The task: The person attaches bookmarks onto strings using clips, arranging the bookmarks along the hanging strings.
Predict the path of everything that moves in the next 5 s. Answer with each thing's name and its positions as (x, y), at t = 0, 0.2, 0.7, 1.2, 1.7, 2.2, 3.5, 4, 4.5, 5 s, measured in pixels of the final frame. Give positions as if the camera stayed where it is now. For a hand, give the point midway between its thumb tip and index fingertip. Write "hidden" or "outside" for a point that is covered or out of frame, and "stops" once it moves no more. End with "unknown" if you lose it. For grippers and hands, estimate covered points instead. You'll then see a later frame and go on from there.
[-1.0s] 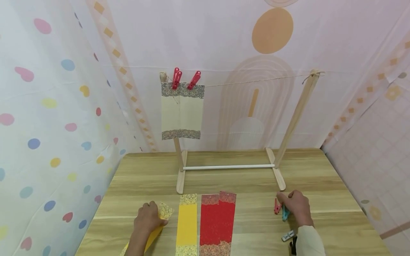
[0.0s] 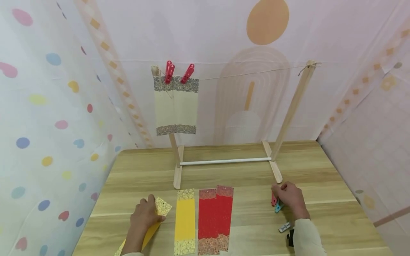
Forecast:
yellow bookmark with gold ends: (148, 231) (149, 231) (149, 232) (147, 230) (149, 224) (158, 207) (178, 168) (193, 148) (199, 131) (203, 116)
red clip: (274, 200) (274, 200) (274, 198) (275, 194) (272, 184) (271, 169) (261, 129) (249, 106) (227, 86) (210, 72)
left hand: (151, 210) (151, 210) (152, 209) (150, 206) (148, 201) (152, 183) (166, 149) (178, 131) (180, 116) (183, 101)
right hand: (267, 188) (263, 191) (265, 191) (268, 187) (266, 177) (266, 164) (258, 123) (246, 99) (222, 79) (203, 66)

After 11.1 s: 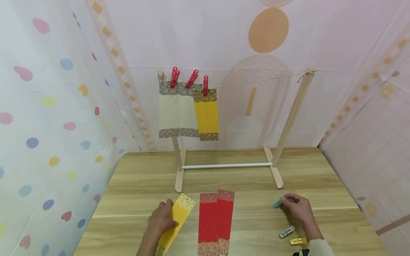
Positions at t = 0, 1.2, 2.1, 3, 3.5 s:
yellow bookmark with gold ends: (176, 221) (190, 187) (214, 140) (219, 122) (219, 120)
light blue clip: (278, 203) (277, 168) (250, 112) (225, 80) (222, 81)
left hand: (167, 213) (177, 172) (196, 132) (200, 115) (200, 113)
right hand: (272, 196) (272, 161) (247, 105) (217, 72) (214, 75)

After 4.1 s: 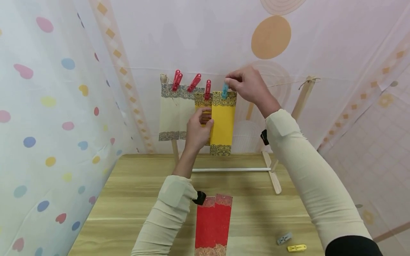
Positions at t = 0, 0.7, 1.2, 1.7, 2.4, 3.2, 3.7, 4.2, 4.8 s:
red bookmark with gold ends: (204, 228) (204, 228) (204, 228) (204, 228) (204, 228) (197, 228) (190, 220) (187, 219) (186, 218)
gray clip: (284, 238) (284, 238) (284, 238) (284, 238) (284, 238) (282, 239) (282, 240) (286, 238) (283, 228)

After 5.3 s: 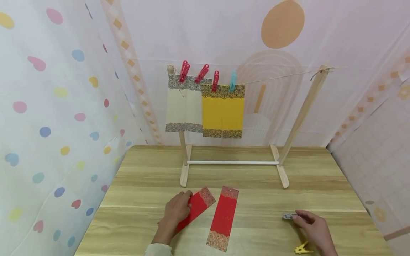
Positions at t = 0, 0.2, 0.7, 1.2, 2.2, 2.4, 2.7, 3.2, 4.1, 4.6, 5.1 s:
red bookmark with gold ends: (192, 209) (192, 209) (192, 188) (203, 173) (222, 151) (224, 149) (229, 141) (233, 131) (242, 121) (245, 117) (248, 116)
gray clip: (290, 217) (294, 214) (298, 197) (298, 181) (293, 140) (289, 134) (286, 117) (273, 94) (260, 76) (260, 78) (260, 79)
left hand: (182, 200) (180, 199) (182, 175) (190, 162) (208, 143) (209, 139) (214, 132) (217, 123) (224, 113) (226, 110) (229, 107)
right hand: (283, 212) (286, 207) (290, 194) (291, 178) (291, 140) (287, 132) (283, 115) (271, 91) (257, 70) stops

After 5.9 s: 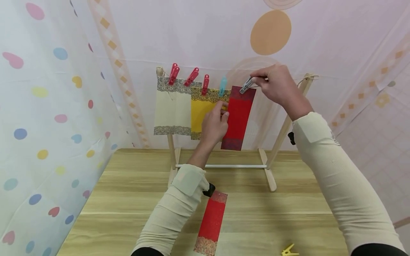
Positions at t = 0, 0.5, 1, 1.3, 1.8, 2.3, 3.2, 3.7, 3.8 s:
left hand: (220, 109) (220, 116) (206, 128) (201, 135) (196, 148) (186, 157) (191, 179) (204, 199) (205, 202)
right hand: (242, 79) (241, 78) (242, 78) (245, 82) (250, 100) (242, 137) (254, 181) (260, 197) (262, 200)

